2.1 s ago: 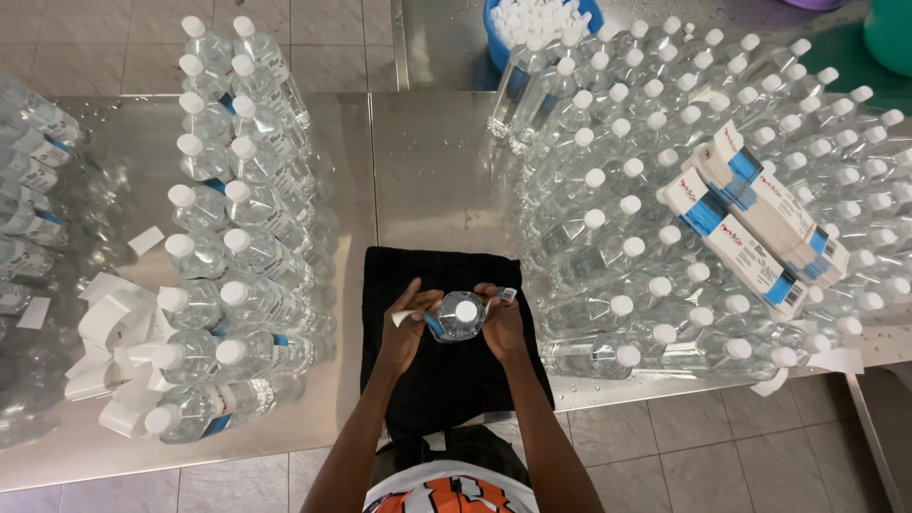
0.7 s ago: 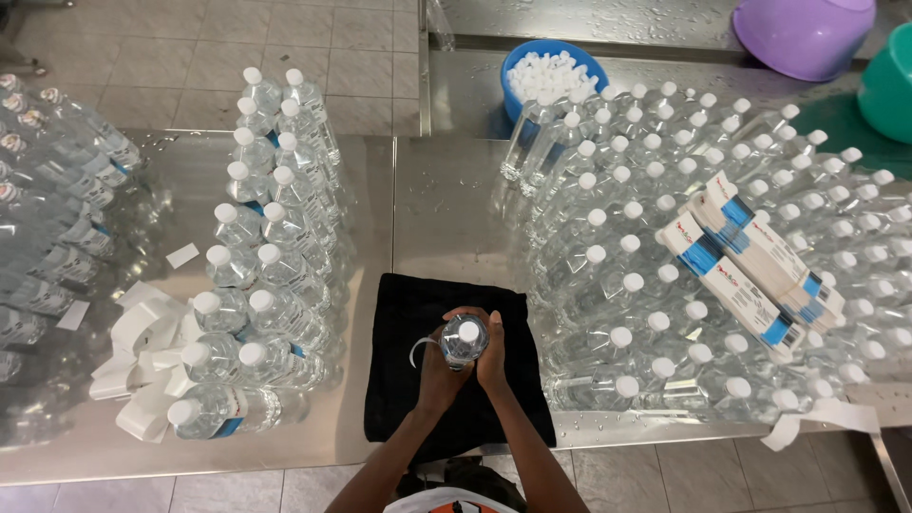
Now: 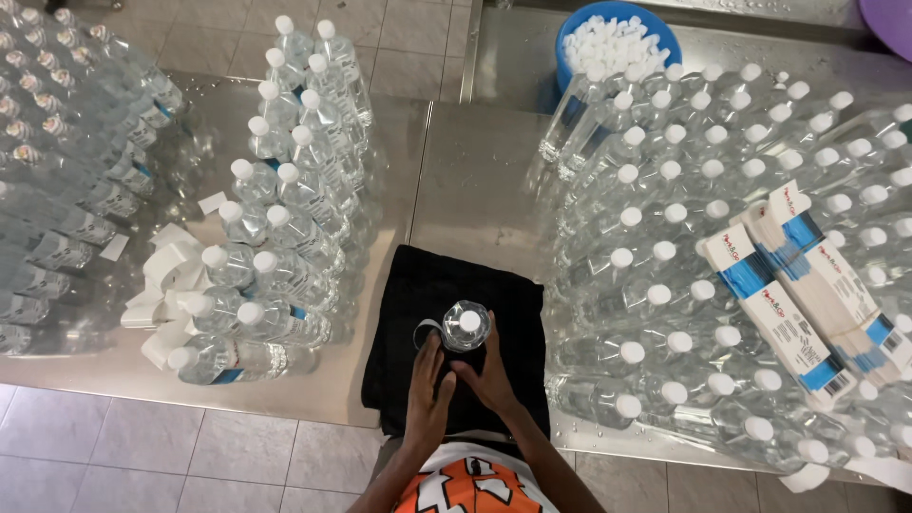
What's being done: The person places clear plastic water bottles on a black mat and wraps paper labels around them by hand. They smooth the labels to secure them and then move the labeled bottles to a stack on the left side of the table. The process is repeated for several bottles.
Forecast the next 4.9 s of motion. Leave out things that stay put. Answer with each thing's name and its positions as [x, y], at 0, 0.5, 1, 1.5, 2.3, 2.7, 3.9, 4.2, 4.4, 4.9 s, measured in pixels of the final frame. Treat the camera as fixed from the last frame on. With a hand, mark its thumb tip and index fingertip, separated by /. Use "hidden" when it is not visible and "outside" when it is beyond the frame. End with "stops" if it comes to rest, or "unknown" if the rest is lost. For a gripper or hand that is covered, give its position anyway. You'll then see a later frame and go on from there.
clear water bottle with white cap: [465, 328] [466, 331] [466, 338] [421, 351] [272, 380] [266, 375] [263, 378] [273, 372] [267, 372] [256, 392]
blue and white paper label: [450, 342] [454, 343] [454, 347] [416, 351] hidden hidden hidden hidden hidden hidden
left hand: [456, 384]/[438, 347] [455, 357]/[449, 320] [441, 322]/[476, 320] [358, 372]/[375, 339] [240, 409]/[218, 391] [347, 425]/[372, 412] [269, 399]/[243, 371] [280, 387]/[250, 363] [277, 384]/[244, 361] [265, 399]/[245, 380]
right hand: [458, 369]/[490, 321] [441, 354]/[463, 321] [434, 357]/[461, 325] [399, 373]/[416, 353] [279, 402]/[309, 357] [321, 430]/[331, 384] [291, 285]/[280, 274] [294, 285]/[277, 256] [290, 315]/[278, 290] [279, 339]/[271, 332]

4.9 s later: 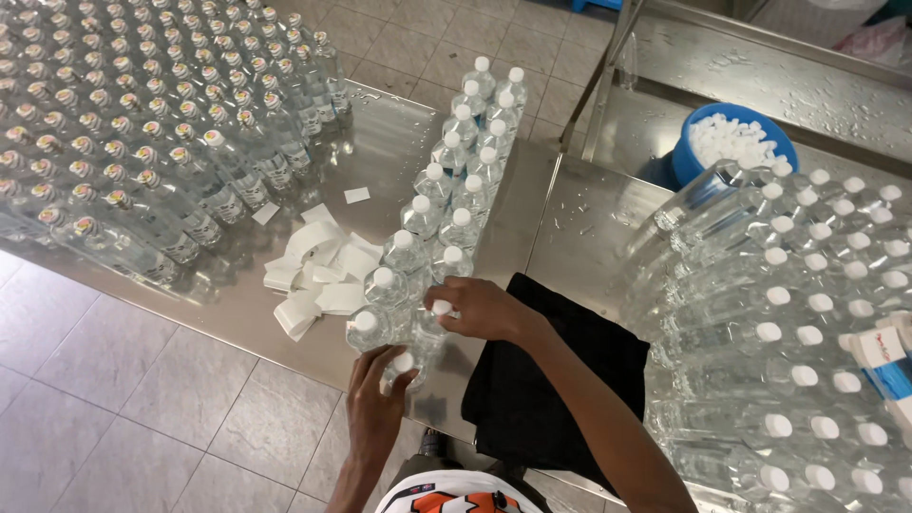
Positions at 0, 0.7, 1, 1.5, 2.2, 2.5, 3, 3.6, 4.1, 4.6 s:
clear water bottle with white cap: [436, 318] [453, 346] [461, 340] [426, 319] stops
clear water bottle with white cap: [708, 341] [708, 341] [708, 341] [708, 341] [708, 341] [708, 341] [708, 341] [708, 341] [719, 347] [639, 341]
left hand: [418, 379]/[406, 356] [423, 383]/[403, 356] [430, 391]/[405, 354] [430, 383]/[402, 351] [423, 395]/[387, 361] [579, 451]/[584, 401] [825, 462]/[862, 420] [744, 366]/[737, 318] [739, 378]/[724, 322] [660, 343]/[631, 310]
right hand: [441, 325]/[432, 318] [475, 345]/[449, 353] [479, 349]/[462, 344] [432, 331]/[417, 337] [538, 428]/[533, 416] [638, 474]/[635, 391] outside/[799, 447] [899, 461]/outside [908, 433]/[907, 429] outside

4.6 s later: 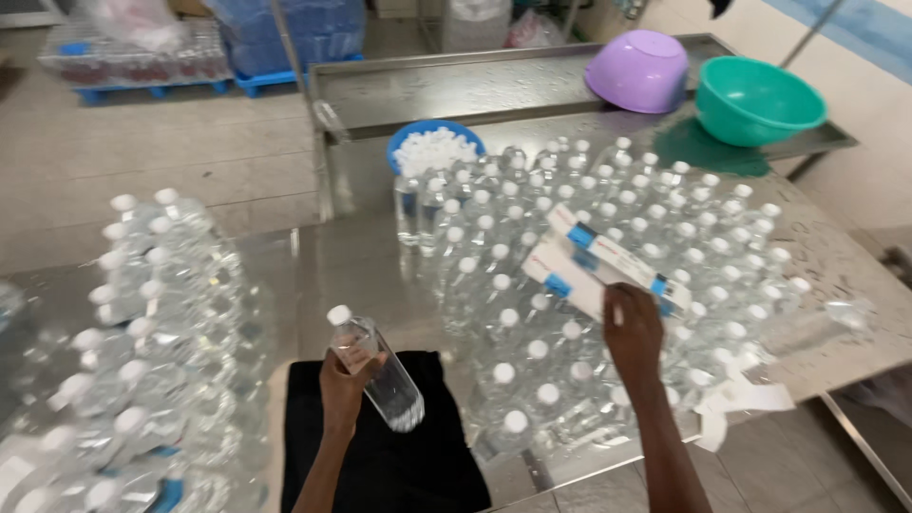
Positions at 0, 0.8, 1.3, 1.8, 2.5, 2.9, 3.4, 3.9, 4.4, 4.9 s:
clear water bottle with white cap: [376, 370] [373, 449] stops
blue and white paper label: [577, 285] [388, 443] [288, 441] [276, 468] [292, 464] [396, 430] [385, 422] [398, 432] [428, 435] [433, 447]
left hand: [384, 364]/[359, 346] [310, 406]/[338, 383] [257, 446]/[268, 411] [271, 468]/[285, 450] [291, 478]/[304, 429] [327, 511]/[351, 465] [376, 456]/[382, 463] [427, 451]/[435, 444] [450, 450]/[454, 451] [449, 459]/[435, 461]
right hand: [611, 303]/[605, 299] [419, 459]/[420, 440] [334, 469]/[337, 442] [260, 500]/[279, 447] [307, 506]/[327, 449] [445, 410]/[456, 395] [410, 461]/[414, 422] [441, 469]/[441, 430] [493, 454]/[477, 430] [475, 478]/[473, 435]

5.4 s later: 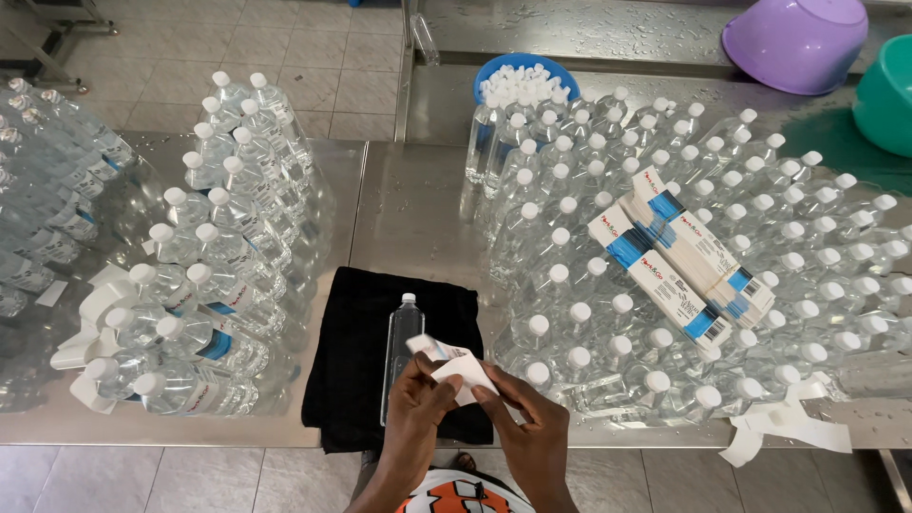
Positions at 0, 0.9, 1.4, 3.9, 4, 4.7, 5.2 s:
blue and white paper label: [453, 368] [364, 333] [337, 333] hidden hidden [470, 392] [387, 398]
white backing paper strip: hidden hidden hidden [882, 426] [826, 398] [806, 426] [806, 426]
left hand: [459, 387]/[446, 389] [394, 372]/[402, 354] [355, 373]/[366, 345] unknown
right hand: [482, 403]/[488, 375] [411, 390]/[409, 364] [378, 382]/[377, 366] [868, 406]/[883, 394] [833, 388]/[858, 377] [481, 407]/[485, 408] [380, 418]/[378, 413]

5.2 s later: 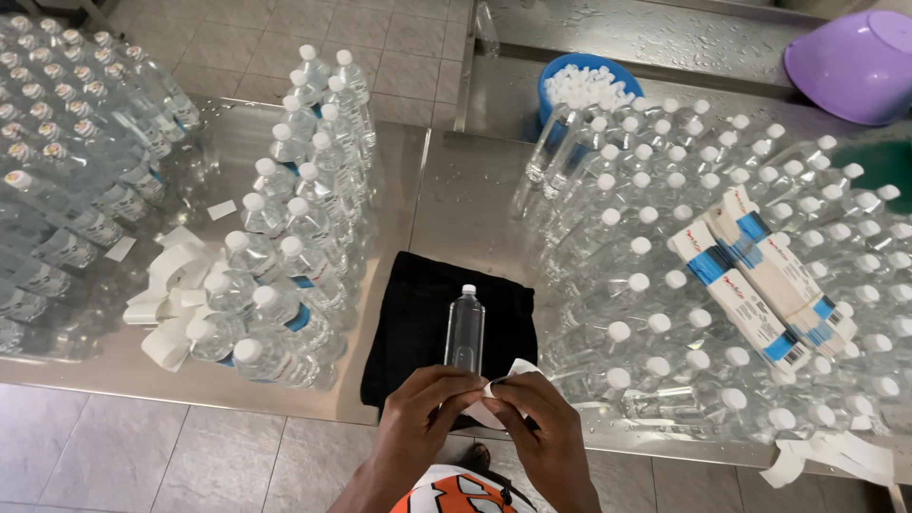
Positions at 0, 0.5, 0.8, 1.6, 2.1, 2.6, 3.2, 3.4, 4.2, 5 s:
blue and white paper label: [502, 390] [399, 381] [428, 370] [481, 316] [459, 305] [452, 304] [464, 357] [469, 352] [475, 342] [469, 322]
white backing paper piece: hidden [367, 362] [206, 297] [195, 262] [195, 262] hidden hidden hidden hidden hidden
left hand: [475, 402]/[484, 390] [345, 364]/[360, 362] [185, 315]/[196, 306] [347, 349]/[360, 343] [454, 355]/[461, 323] [438, 310]/[448, 312] [469, 353]/[470, 316] [462, 357]/[456, 330] [451, 350]/[450, 355] [441, 315]/[446, 322]
right hand: [494, 409]/[489, 404] [417, 396]/[420, 393] [450, 377]/[455, 364] [509, 324]/[513, 306] [434, 340]/[457, 309] [457, 367]/[450, 348] [477, 366]/[486, 346] [475, 361]/[475, 358] [541, 357]/[497, 346] [494, 327]/[499, 334]

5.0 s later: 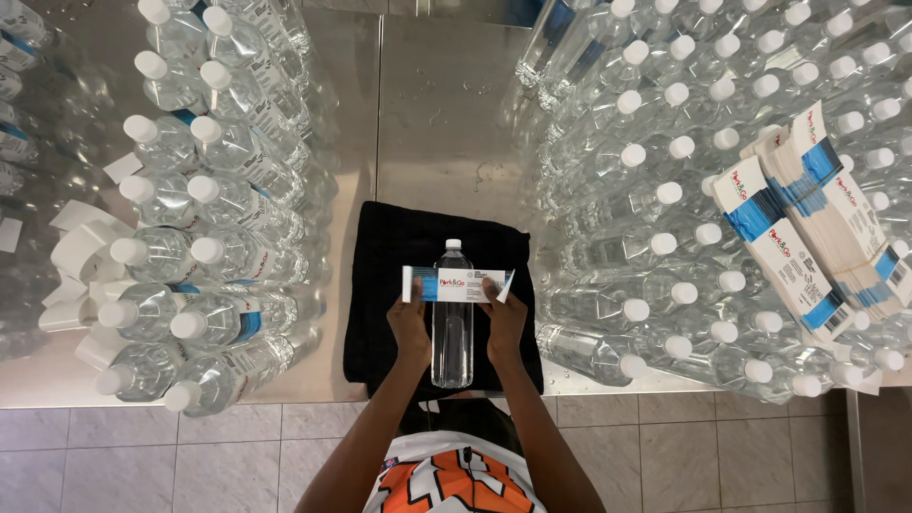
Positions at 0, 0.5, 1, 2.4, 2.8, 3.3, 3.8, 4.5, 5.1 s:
clear water bottle with white cap: [453, 316] [453, 316] [453, 316] [452, 277] [451, 298] stops
blue and white paper label: [457, 285] [459, 282] [459, 282] [451, 288] [438, 316] stops
left hand: [423, 286]/[430, 291] [423, 279]/[418, 290] [425, 278]/[424, 293] [425, 279]/[439, 272] [428, 332]/[423, 273] [459, 343]/[434, 271] [473, 335]/[444, 278] [476, 332]/[450, 280] [467, 399]/[453, 356]
right hand: [486, 288]/[492, 288] [489, 284]/[488, 288] [488, 284]/[487, 288] [485, 265]/[478, 265] [478, 297]/[474, 292] [491, 312]/[475, 288] [477, 342]/[483, 298] [488, 275]/[430, 276] [438, 342]/[473, 280]

